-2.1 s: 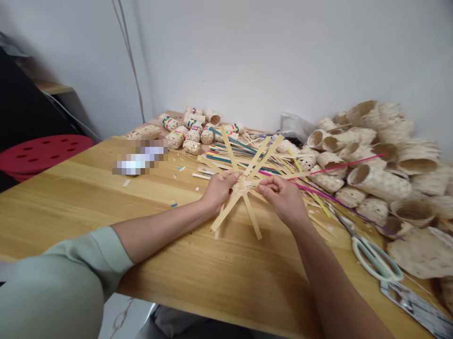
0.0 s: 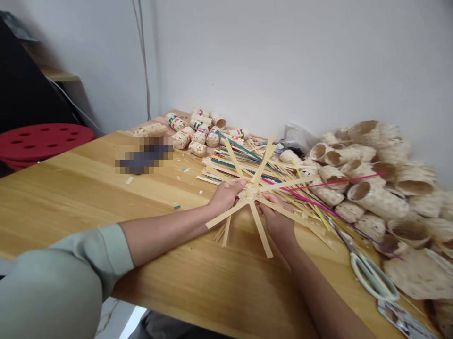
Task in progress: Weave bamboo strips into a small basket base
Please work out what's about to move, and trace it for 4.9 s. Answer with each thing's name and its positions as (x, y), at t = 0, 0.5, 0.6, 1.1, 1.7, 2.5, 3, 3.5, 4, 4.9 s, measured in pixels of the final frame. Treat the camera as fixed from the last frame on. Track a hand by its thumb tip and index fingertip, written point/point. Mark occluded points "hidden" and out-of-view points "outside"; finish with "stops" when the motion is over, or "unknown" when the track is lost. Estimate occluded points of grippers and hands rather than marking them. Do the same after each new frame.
star-shaped woven bamboo basket base: (250, 193) (251, 190) (251, 190) (274, 193) (275, 199) (271, 203) (272, 198) (267, 199) (268, 200) (273, 201)
left hand: (251, 183)/(253, 183) (248, 180)/(251, 180) (250, 180)/(252, 179) (267, 197)/(272, 185) (256, 151)/(258, 154) (264, 195)/(259, 200) (265, 186)/(259, 192) (259, 177)/(255, 178) (261, 183)/(263, 186) (262, 186)/(272, 190)

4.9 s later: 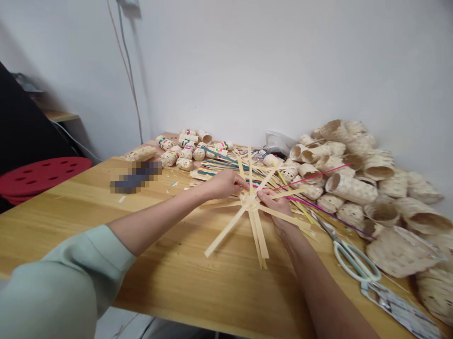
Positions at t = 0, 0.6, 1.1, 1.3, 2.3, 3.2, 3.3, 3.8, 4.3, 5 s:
star-shaped woven bamboo basket base: (250, 201) (266, 190) (263, 194) (262, 193) (260, 196) (263, 192) (263, 192) (265, 191) (256, 198) (248, 203)
left hand: (238, 189)/(249, 191) (239, 176)/(237, 184) (260, 177)/(262, 175) (261, 192)/(260, 182) (252, 184)/(258, 187) (252, 179)/(251, 182) (251, 179)/(250, 182) (245, 169)/(240, 177) (238, 177)/(242, 177) (241, 197)/(243, 193)
right hand: (257, 192)/(255, 196) (277, 185)/(278, 189) (270, 189)/(271, 191) (268, 188)/(271, 192) (266, 189)/(269, 192) (272, 185)/(276, 188) (272, 185)/(276, 189) (272, 186)/(275, 189) (265, 192)/(264, 192) (255, 197)/(252, 197)

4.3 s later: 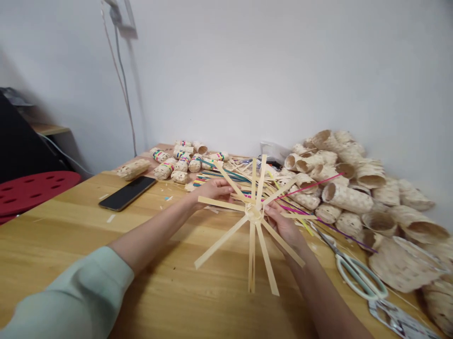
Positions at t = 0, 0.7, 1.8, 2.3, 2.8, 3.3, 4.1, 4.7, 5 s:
star-shaped woven bamboo basket base: (254, 213) (246, 220) (252, 209) (250, 215) (252, 211) (256, 210) (256, 214) (257, 216) (254, 220)
left hand: (235, 191)/(239, 191) (239, 214)/(241, 208) (243, 195)/(241, 192) (235, 208)/(231, 206) (241, 204)/(232, 210) (248, 206)/(249, 210) (250, 210)/(248, 212) (243, 213)/(246, 223) (247, 214)/(248, 220)
right hand: (263, 207)/(262, 206) (253, 212)/(251, 212) (261, 202)/(264, 207) (258, 207)/(262, 210) (258, 205)/(263, 209) (263, 204)/(267, 208) (262, 206)/(268, 209) (264, 208)/(267, 210) (260, 211)/(264, 213)

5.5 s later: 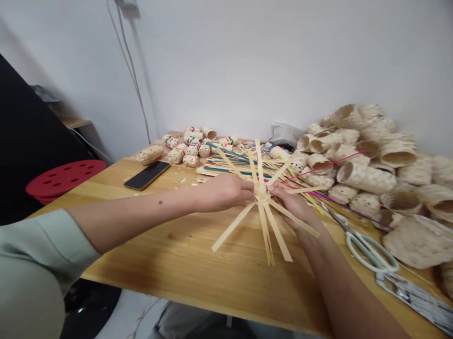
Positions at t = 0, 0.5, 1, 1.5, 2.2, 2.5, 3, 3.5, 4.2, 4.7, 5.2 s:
star-shaped woven bamboo basket base: (261, 195) (259, 194) (259, 189) (270, 183) (268, 188) (268, 186) (268, 186) (267, 188) (265, 194) (272, 186) (273, 190)
left hand: (251, 200)/(257, 207) (253, 195)/(247, 197) (250, 189)/(249, 189) (259, 183)/(264, 180) (259, 189)/(260, 184) (257, 188)/(261, 180) (261, 191)/(263, 182) (260, 192)/(263, 186) (260, 196)/(261, 190) (258, 192)/(263, 175) (229, 181)/(230, 184)
right hand: (267, 189)/(270, 192) (265, 188)/(269, 193) (268, 183)/(271, 187) (279, 179)/(281, 184) (274, 182)/(274, 183) (277, 180)/(278, 182) (277, 179)/(277, 182) (273, 181)/(273, 182) (272, 185)/(274, 187) (280, 181)/(282, 183) (281, 183)/(279, 182)

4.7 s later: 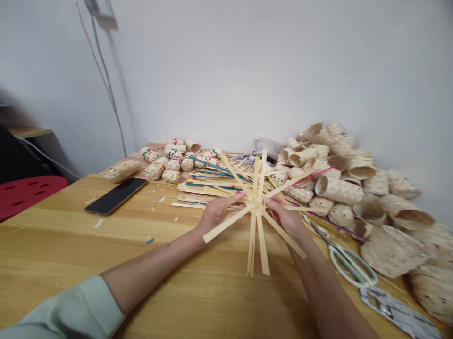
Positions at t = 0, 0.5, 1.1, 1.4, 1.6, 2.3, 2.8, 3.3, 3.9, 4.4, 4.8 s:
star-shaped woven bamboo basket base: (256, 205) (258, 210) (242, 223) (240, 224) (238, 223) (239, 219) (236, 228) (237, 226) stops
left hand: (243, 213)/(247, 194) (212, 203)/(213, 205) (232, 214)/(234, 208) (230, 208)/(232, 211) (228, 207)/(230, 208) (220, 198)/(222, 195) (232, 216)/(235, 211) (234, 215)/(237, 213) (237, 212)/(236, 212) (233, 217)/(232, 218) (237, 212)/(234, 212)
right hand: (264, 200)/(266, 201) (265, 203)/(263, 200) (248, 212)/(243, 208) (246, 210)/(243, 209) (246, 212)/(243, 211) (248, 209)/(247, 211) (241, 214)/(240, 217) (241, 212)/(241, 213) (239, 214)/(239, 212) (238, 213)/(238, 214) (240, 209)/(243, 211)

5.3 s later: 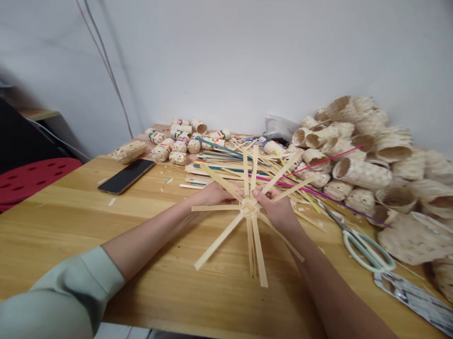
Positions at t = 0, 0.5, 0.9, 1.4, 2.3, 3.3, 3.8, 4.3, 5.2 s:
star-shaped woven bamboo basket base: (249, 207) (247, 207) (249, 204) (256, 204) (268, 193) (261, 193) (266, 191) stops
left hand: (245, 196)/(242, 198) (241, 199)/(242, 196) (242, 196)/(243, 194) (237, 190)/(239, 189) (215, 185)/(204, 194) (262, 189)/(253, 192) (260, 199)/(259, 204) (263, 212)/(268, 201) (264, 187)/(267, 189)
right hand: (254, 191)/(256, 194) (251, 191)/(254, 194) (255, 189)/(255, 191) (259, 187)/(259, 189) (275, 178)/(277, 182) (265, 186)/(264, 186) (272, 181)/(270, 184) stops

